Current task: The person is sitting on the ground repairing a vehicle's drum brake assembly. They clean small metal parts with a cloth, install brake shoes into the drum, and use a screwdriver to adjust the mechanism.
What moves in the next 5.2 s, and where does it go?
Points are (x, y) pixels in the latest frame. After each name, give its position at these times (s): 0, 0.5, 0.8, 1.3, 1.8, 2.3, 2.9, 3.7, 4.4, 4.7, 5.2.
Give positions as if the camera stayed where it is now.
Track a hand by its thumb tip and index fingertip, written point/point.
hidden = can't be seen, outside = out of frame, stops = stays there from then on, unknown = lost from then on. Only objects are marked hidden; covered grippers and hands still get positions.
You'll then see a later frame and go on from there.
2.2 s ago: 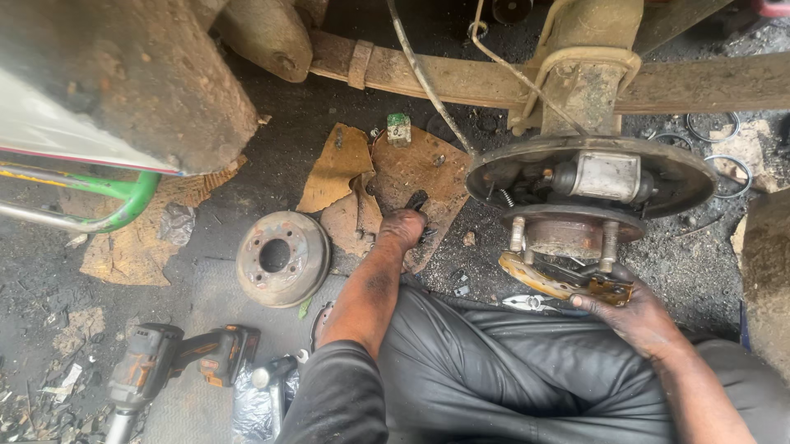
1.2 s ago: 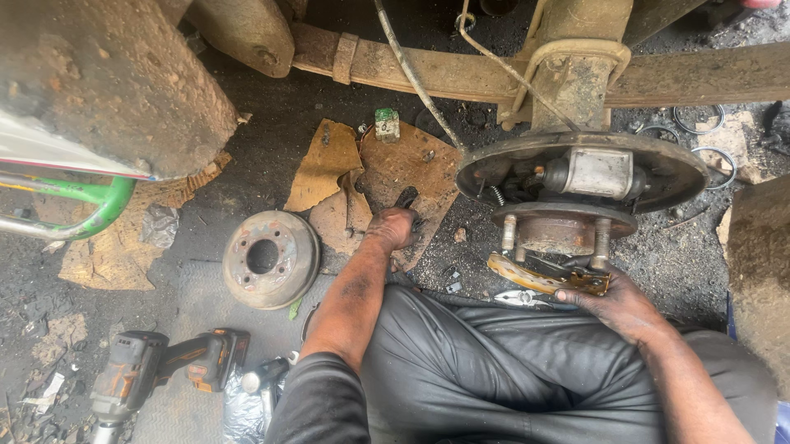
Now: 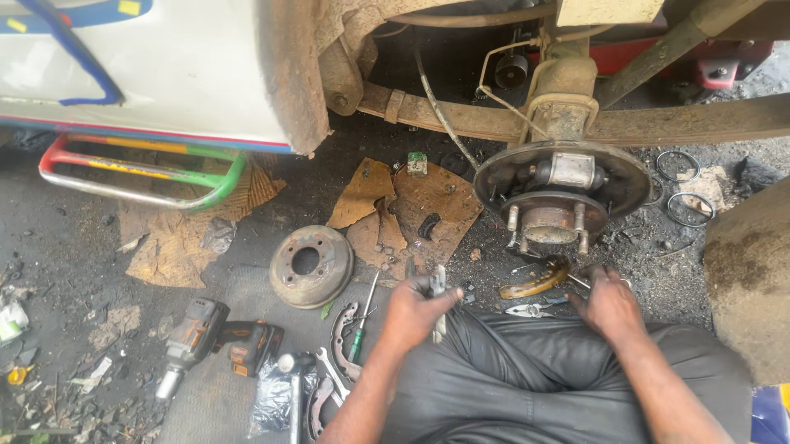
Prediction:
small metal brake adjuster strut: (438, 302) (479, 340) (485, 343) (490, 340) (494, 341) (490, 340) (513, 329) (366, 402) (429, 384) (434, 379) (430, 375)
pale grey cleaning cloth: hidden hidden hidden hidden hidden hidden outside (450, 393) (448, 361) (451, 363) (459, 371)
left hand: (459, 293)/(450, 299) (499, 328)/(501, 329) (499, 325)/(500, 329) (508, 365)/(483, 306) (486, 358)/(480, 307) (503, 353)/(504, 344) outside (366, 403)/(375, 395) (431, 381)/(439, 383) (442, 385)/(439, 382) (438, 380)/(426, 377)
right hand: (570, 297)/(589, 272) (506, 352)/(516, 332) (508, 362)/(518, 332) (524, 340)/(525, 327) (516, 347)/(514, 338) (522, 347)/(520, 336) (526, 325)/(520, 324) (443, 379)/(431, 363) (443, 380)/(447, 370) (457, 363)/(455, 350) (465, 365)/(452, 347)

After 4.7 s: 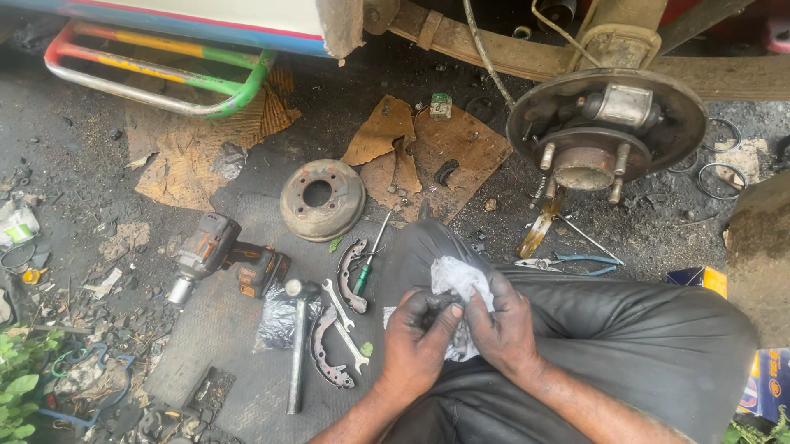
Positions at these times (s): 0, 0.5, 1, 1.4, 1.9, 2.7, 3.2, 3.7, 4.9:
yellow-brown curved brake shoe: (539, 229) (539, 229) (539, 229) (539, 229) (539, 229) (539, 229) (539, 229) (539, 229) (529, 242)
small metal brake adjuster strut: (449, 305) (446, 300) (448, 307) (438, 295) (443, 303) (452, 303) (464, 309) (402, 317) hidden
pale grey cleaning cloth: (460, 302) (467, 312) (472, 301) (465, 309) (473, 314) (478, 304) (476, 319) (417, 336) (356, 301)
left hand: (457, 310)/(453, 309) (453, 305)/(442, 302) (453, 311)/(446, 301) (441, 305)/(434, 299) (452, 315)/(442, 304) (456, 314)/(447, 302) (474, 325)/(471, 311) (403, 327)/(409, 321) unknown
right hand: (473, 292)/(472, 281) (479, 298)/(467, 281) (484, 281)/(469, 268) (471, 308)/(469, 291) (485, 289)/(476, 275) (489, 284)/(478, 268) (475, 297)/(466, 282) (416, 339)/(415, 325) (536, 226)/(563, 214)

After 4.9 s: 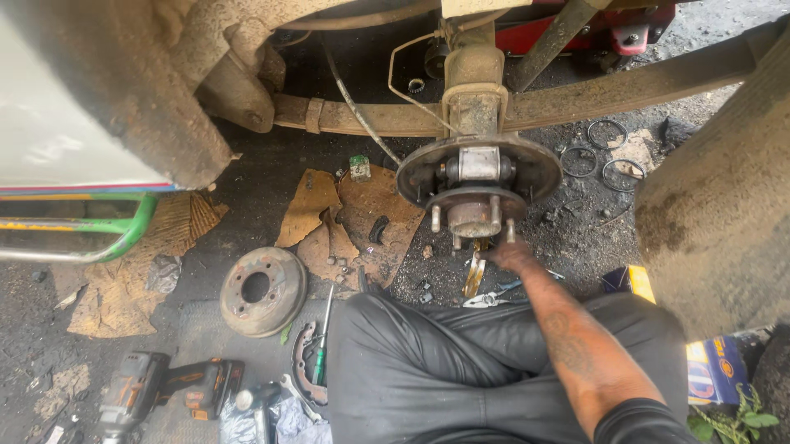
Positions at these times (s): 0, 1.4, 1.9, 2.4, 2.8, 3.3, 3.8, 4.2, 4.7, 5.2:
yellow-brown curved brake shoe: (475, 271) (508, 267) (502, 271) (518, 262) (526, 261) (508, 252) (485, 261) (497, 271) (488, 283) (484, 287)
small metal brake adjuster strut: hidden (483, 270) (494, 266) (506, 263) (504, 272) (501, 276) (491, 281) (490, 264) hidden hidden
right hand: (476, 255)/(499, 236) (508, 295)/(506, 275) (502, 297)/(508, 269) (506, 279)/(516, 261) (508, 276)/(520, 260) (511, 278)/(522, 259) (503, 285)/(511, 268) (501, 289)/(511, 265) (486, 293)/(501, 275) (481, 298)/(496, 279)

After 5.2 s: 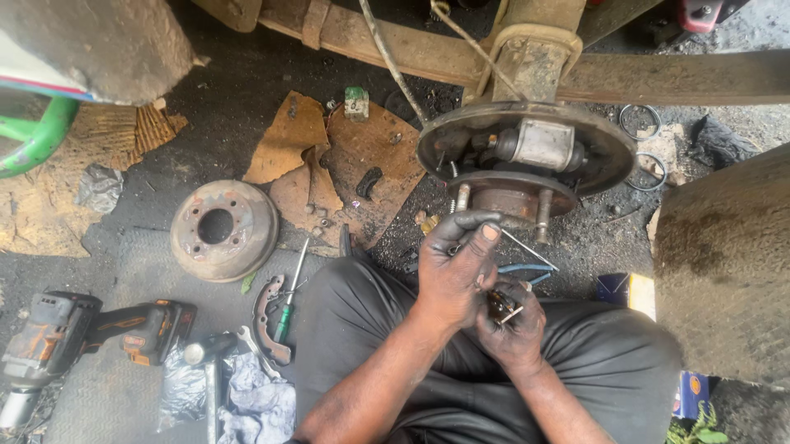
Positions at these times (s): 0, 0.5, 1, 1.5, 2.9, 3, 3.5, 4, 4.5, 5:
yellow-brown curved brake shoe: (499, 302) (506, 300) (498, 293) (503, 265) (526, 234) (525, 231) (512, 232) (498, 234) (523, 231) (537, 231)
small metal brake adjuster strut: hidden hidden hidden (505, 250) (561, 222) (556, 217) (542, 221) (538, 220) (552, 198) (563, 186)
left hand: (492, 231)/(497, 221) (513, 216)/(517, 208) (544, 239)/(545, 214) (471, 253)/(514, 198) (473, 227)/(461, 206) (465, 230)/(450, 206) (451, 209)/(453, 203) (449, 202)/(448, 194) (462, 206)/(455, 192) (481, 213)/(477, 199)
right hand: (479, 296)/(504, 281) (475, 305)/(514, 280) (478, 300)/(507, 274) (506, 289)/(524, 263) (566, 250)/(570, 224) (566, 247)/(565, 222) (551, 249)/(553, 223) (536, 254)/(541, 231) (574, 236)/(585, 217) (597, 230)/(621, 203)

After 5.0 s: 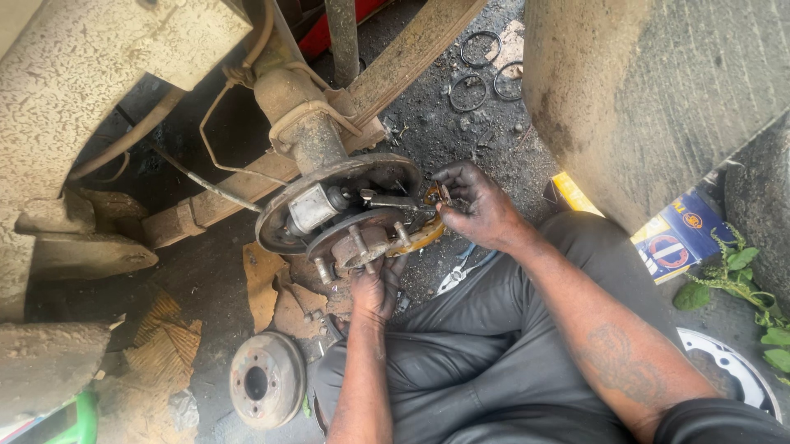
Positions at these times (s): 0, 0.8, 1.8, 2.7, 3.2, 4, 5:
yellow-brown curved brake shoe: (420, 234) (417, 220) (397, 174) (389, 182) (402, 182) (424, 176) (437, 189)
small metal brake adjuster strut: (390, 201) (381, 195) (370, 196) (368, 206) (372, 207) (379, 195) (379, 195)
left hand: (381, 250)/(377, 239) (385, 244)/(387, 234) (394, 239)/(378, 230) (392, 232)/(381, 228) (396, 230)/(393, 226) (414, 222)/(425, 214) (424, 224)/(437, 220)
right hand: (440, 208)/(440, 177) (416, 194)/(415, 174) (382, 189)/(374, 176) (376, 193)/(372, 186) (377, 193)/(377, 189) (430, 188)/(421, 148) (404, 163)/(399, 160)

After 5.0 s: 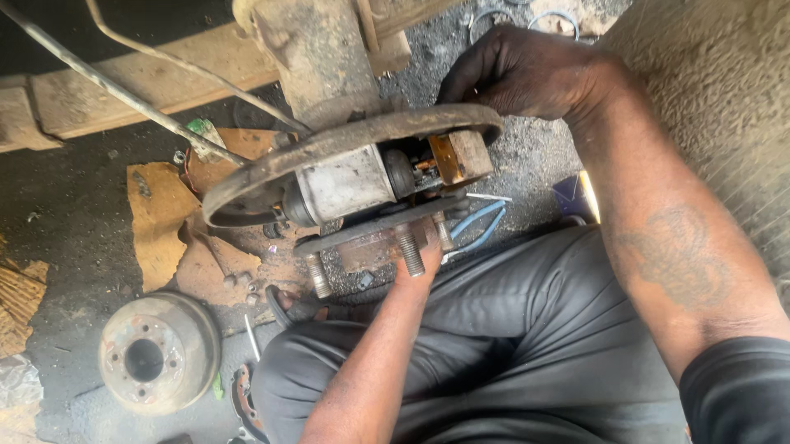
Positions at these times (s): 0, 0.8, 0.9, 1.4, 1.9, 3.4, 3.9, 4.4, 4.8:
yellow-brown curved brake shoe: (459, 158) (470, 154) (471, 151) (476, 150) (467, 151) hidden hidden hidden hidden
left hand: (433, 203)/(448, 199) (419, 200)/(439, 192) (412, 201)/(438, 193) (420, 204)/(440, 196) (380, 233)/(371, 214) (286, 291)/(275, 277) outside outside outside
right hand: (454, 124)/(441, 115) (524, 104)/(475, 128) (544, 121)/(472, 125) (507, 176)/(463, 130) (493, 198)/(477, 131) unknown

